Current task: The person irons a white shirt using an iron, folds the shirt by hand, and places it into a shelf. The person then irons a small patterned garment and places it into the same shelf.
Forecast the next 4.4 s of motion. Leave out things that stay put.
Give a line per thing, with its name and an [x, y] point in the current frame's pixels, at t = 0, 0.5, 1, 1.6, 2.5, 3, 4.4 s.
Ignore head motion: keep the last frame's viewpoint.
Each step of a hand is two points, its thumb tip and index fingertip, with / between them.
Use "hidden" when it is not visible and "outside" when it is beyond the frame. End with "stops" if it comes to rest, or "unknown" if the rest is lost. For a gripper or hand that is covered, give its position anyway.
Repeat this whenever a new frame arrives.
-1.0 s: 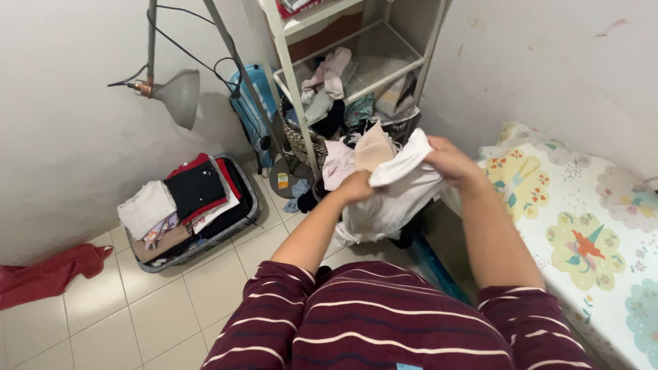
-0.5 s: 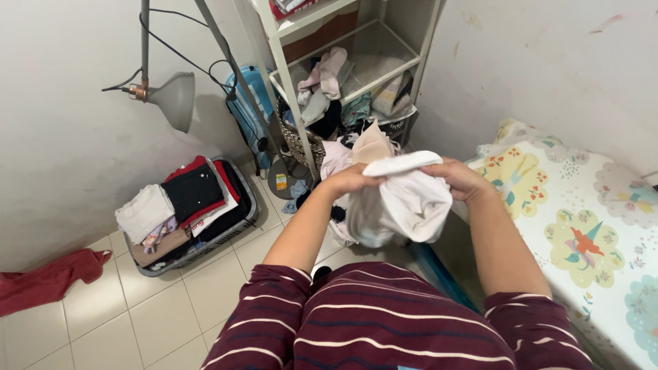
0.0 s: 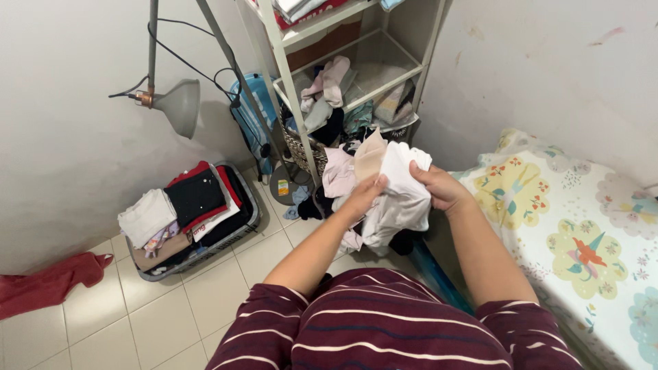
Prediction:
white shirt: [399, 195] [411, 195] [369, 186] [403, 194] [409, 220] [393, 207] [435, 230]
left hand: [387, 180]/[389, 181] [384, 151]/[391, 155] [384, 146]/[372, 134] [392, 148]/[389, 154] [383, 176]/[387, 179] [408, 168]/[414, 170] [484, 205]/[490, 205]
right hand: [412, 162]/[397, 163] [445, 177]/[469, 176] [399, 189]/[392, 180] [420, 178]/[422, 153] [432, 202]/[424, 198] [430, 176]/[425, 183] [508, 247]/[532, 243]

